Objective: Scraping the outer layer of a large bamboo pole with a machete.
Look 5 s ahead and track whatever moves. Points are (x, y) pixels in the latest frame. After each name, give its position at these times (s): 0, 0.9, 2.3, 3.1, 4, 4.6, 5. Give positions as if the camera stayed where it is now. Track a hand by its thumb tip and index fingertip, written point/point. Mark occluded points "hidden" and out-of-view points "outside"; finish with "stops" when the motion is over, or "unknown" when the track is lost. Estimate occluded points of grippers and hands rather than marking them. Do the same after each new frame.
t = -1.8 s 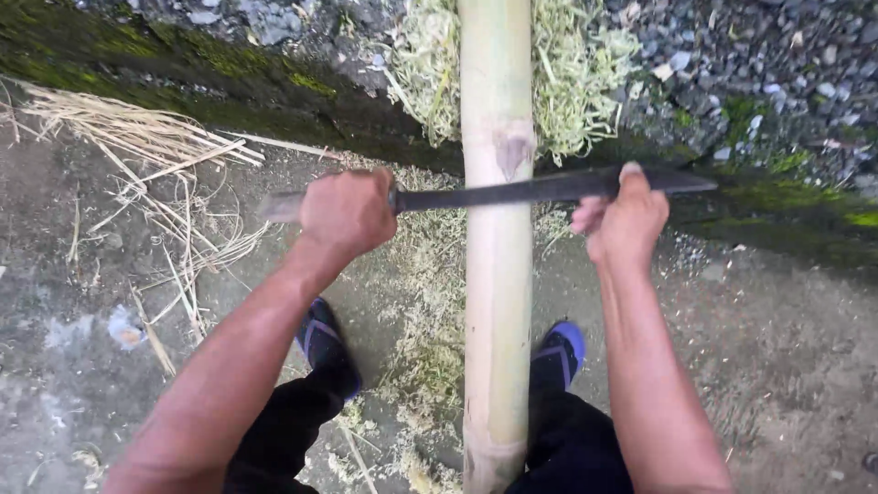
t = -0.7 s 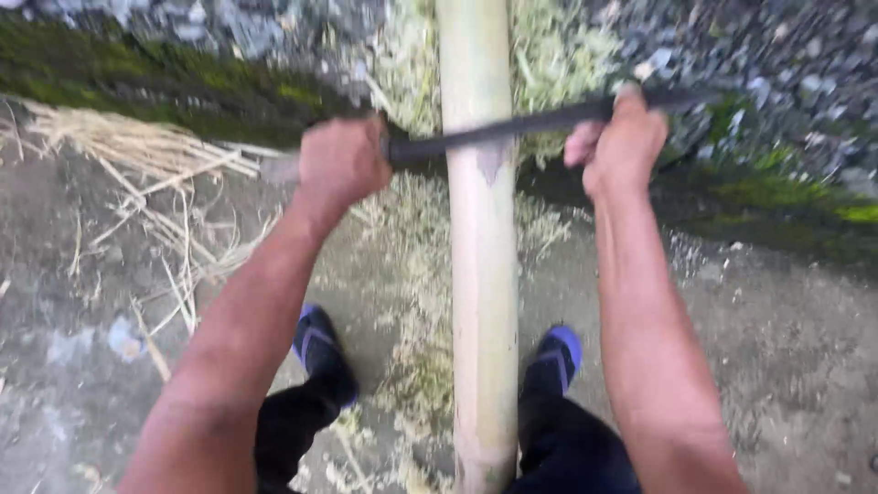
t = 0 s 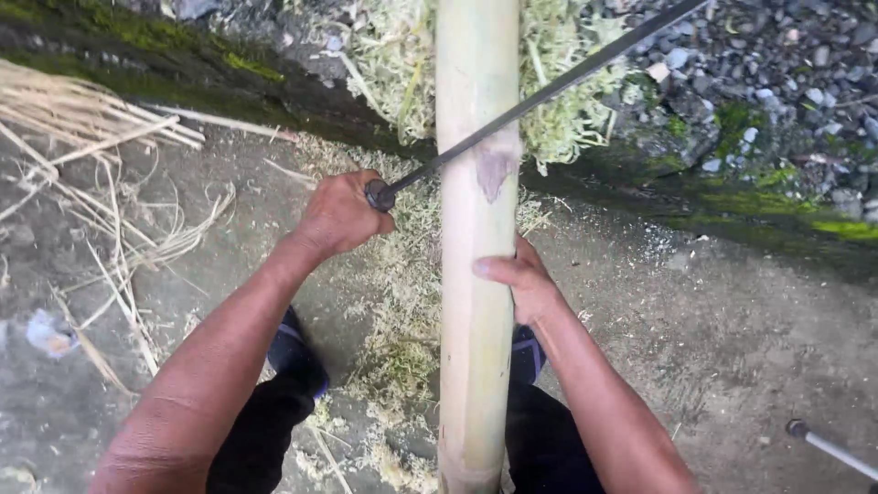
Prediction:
machete with wooden handle: (508, 118) (481, 237) (477, 165) (484, 168) (499, 165) (490, 161) (490, 144)
left hand: (382, 227)/(379, 216) (350, 251)/(354, 253) (358, 190)/(357, 188) (372, 178)/(373, 177) (379, 176)/(378, 175) (382, 192)/(383, 191) (395, 204)/(394, 193)
right hand: (477, 270)/(477, 227) (652, 191)/(620, 193) (651, 137)/(629, 135) (655, 145)/(630, 153) (675, 115)/(647, 132) (673, 57)/(640, 90) (666, 13)/(628, 62)

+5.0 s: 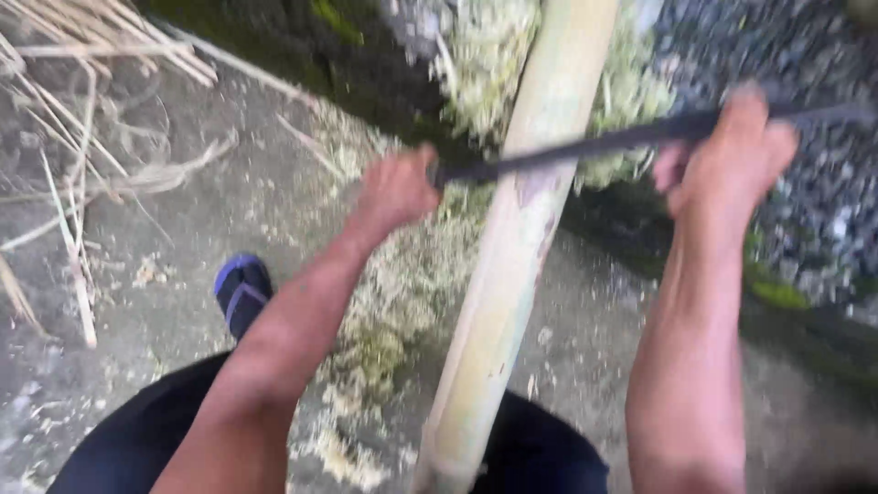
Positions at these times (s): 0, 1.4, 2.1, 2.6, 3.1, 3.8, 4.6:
machete with wooden handle: (542, 158) (555, 117) (563, 128) (555, 112) (551, 146) (561, 124) (551, 120)
left hand: (422, 191)/(422, 180) (466, 154)/(437, 166) (464, 153)/(426, 155) (465, 151)/(420, 162) (488, 140)/(436, 138) (470, 153)/(431, 166) (458, 176)/(446, 190)
right hand: (742, 88)/(696, 120) (745, 53)/(765, 44) (743, 87)/(770, 66) (729, 68)/(749, 49) (702, 139)/(713, 132) (734, 70)/(750, 73) (679, 12)/outside

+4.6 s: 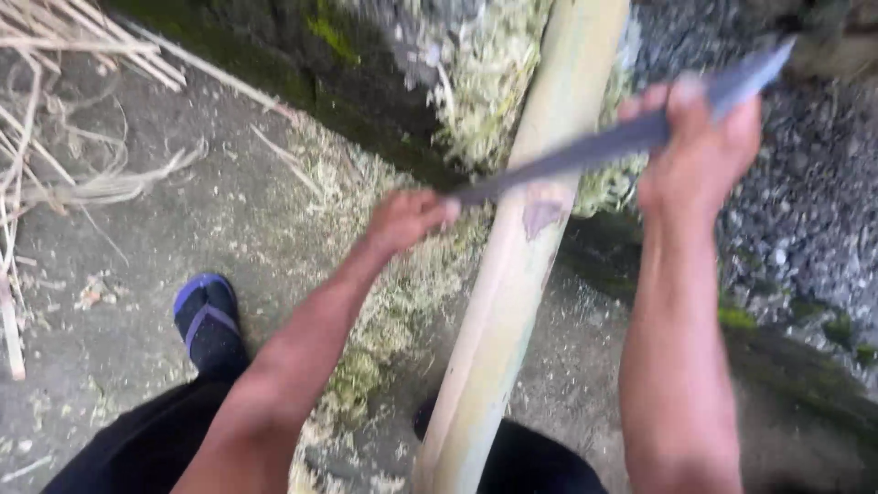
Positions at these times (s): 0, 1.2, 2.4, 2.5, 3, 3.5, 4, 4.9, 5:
machete with wooden handle: (556, 163) (555, 188) (522, 225) (526, 219) (532, 170) (521, 267) (515, 255) (390, 202) (391, 181)
large bamboo pole: (520, 254) (520, 254) (520, 254) (520, 254) (520, 254) (520, 254) (520, 254) (483, 274) (489, 273)
left hand: (457, 206)/(441, 216) (454, 219)/(431, 226) (417, 205)/(410, 204) (417, 203)/(414, 201) (445, 149)/(440, 155) (400, 238)/(403, 249) (411, 265)/(418, 260) (392, 341)/(381, 327) (392, 338)/(381, 325)
right hand: (687, 84)/(708, 72) (709, 133)/(721, 130) (669, 242)/(650, 241) (668, 230)/(643, 227) (672, 209)/(644, 207) (685, 282)/(659, 279) (637, 250)/(596, 263) (453, 352)/(495, 313) (452, 349)/(498, 301)

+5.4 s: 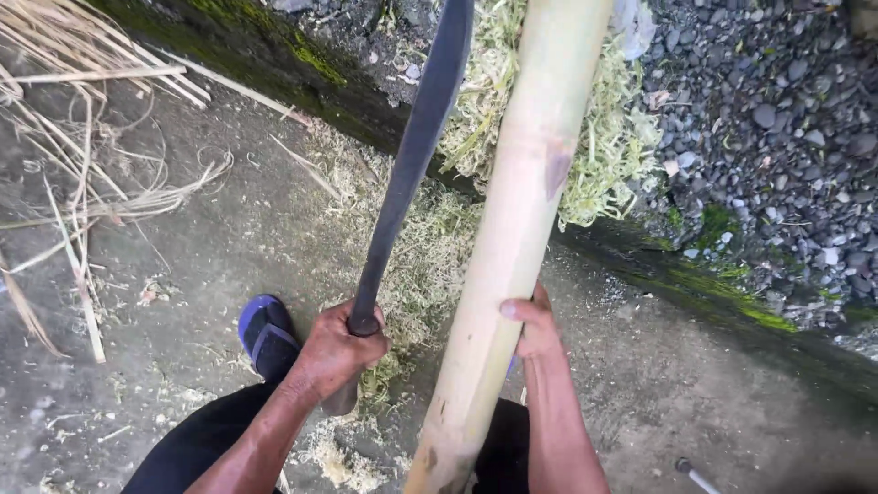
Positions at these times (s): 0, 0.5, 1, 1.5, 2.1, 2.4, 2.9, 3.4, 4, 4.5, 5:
machete with wooden handle: (403, 185) (383, 188) (301, 254) (302, 300) (331, 271) (313, 248) (346, 278) (411, 272) (482, 232) (408, 221) (433, 244)
large bamboo pole: (512, 244) (518, 234) (521, 291) (492, 349) (513, 343) (521, 312) (503, 333) (491, 355) (553, 282) (586, 244) (584, 222)
left hand: (385, 339)/(379, 328) (373, 324)/(362, 311) (348, 336)/(337, 324) (351, 347)/(333, 328) (367, 356)/(353, 334) (373, 348)/(368, 330) (377, 333)/(366, 317) (387, 330)/(389, 319) (411, 330)/(412, 317) (428, 322)/(412, 299) (440, 328)/(426, 312)
right hand: (506, 306)/(495, 267) (528, 277)/(490, 240) (554, 187)/(584, 134) (490, 271)/(515, 229) (459, 387)/(546, 357) (462, 396)/(544, 368) (451, 416)/(529, 378) (448, 429)/(499, 379) (491, 355)/(543, 322) (497, 368)/(550, 336) (497, 361)/(549, 328)

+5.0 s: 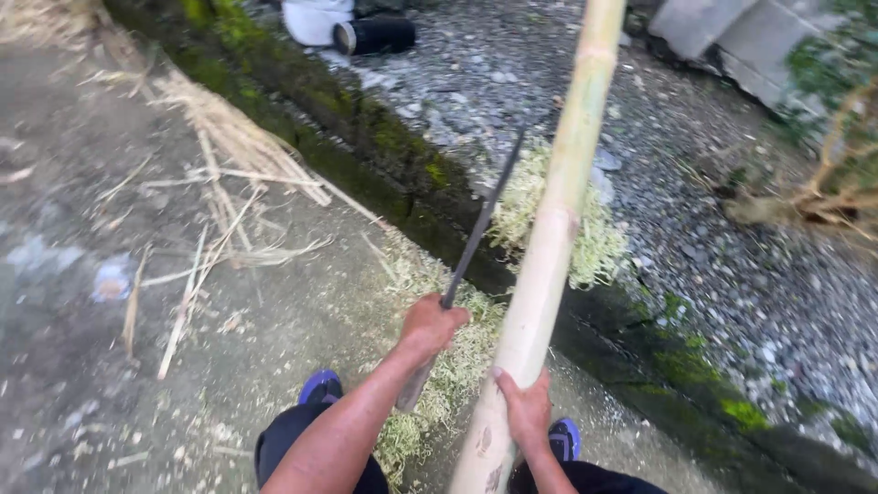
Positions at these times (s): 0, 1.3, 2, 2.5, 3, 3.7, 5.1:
machete with wooden handle: (466, 258) (470, 254) (475, 264) (457, 288) (491, 362) (463, 397) (457, 380)
large bamboo pole: (549, 254) (538, 273) (531, 286) (477, 386) stops
left hand: (465, 314)/(452, 314) (463, 314)/(448, 312) (458, 326)/(443, 323) (449, 331)/(433, 339) (436, 372)/(432, 367) (425, 401)/(407, 393) (450, 381)/(408, 388)
right hand: (496, 372)/(531, 358) (469, 442)/(504, 430) (461, 467)/(496, 446) (444, 482)/(430, 473) (568, 364)/(577, 351) (546, 422)/(560, 406) (529, 407)/(541, 395)

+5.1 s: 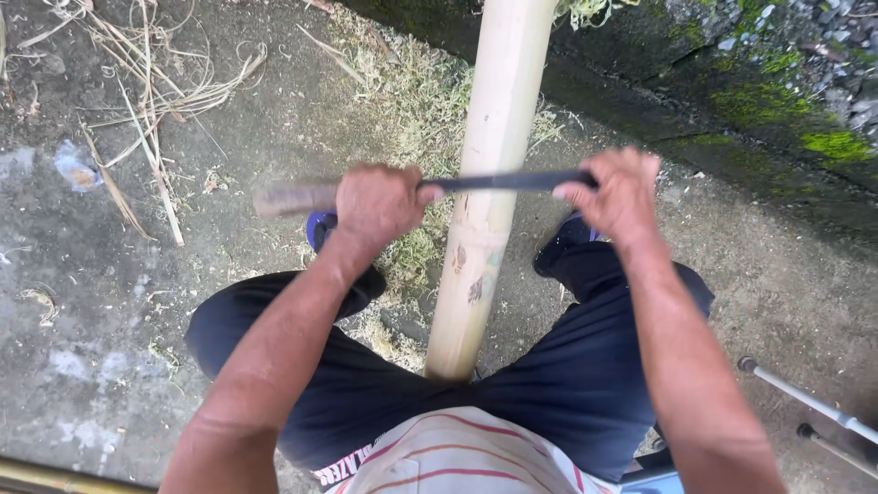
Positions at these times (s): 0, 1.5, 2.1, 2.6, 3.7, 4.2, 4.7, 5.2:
machete with wooden handle: (460, 184) (461, 164) (467, 143) (456, 233) (468, 159) (457, 183) (454, 218) (468, 183)
left hand: (445, 190)/(401, 206) (441, 174)/(401, 189) (445, 157)/(403, 168) (436, 217)/(401, 219) (454, 166)/(412, 180) (453, 180)/(415, 187) (448, 219)/(411, 220) (454, 196)/(415, 210)
right hand: (556, 197)/(576, 178) (549, 183)/(570, 170) (556, 164)/(583, 147) (544, 234)/(568, 208) (554, 174)/(585, 157) (542, 203)/(569, 194) (545, 234)/(566, 225) (555, 202)/(580, 192)

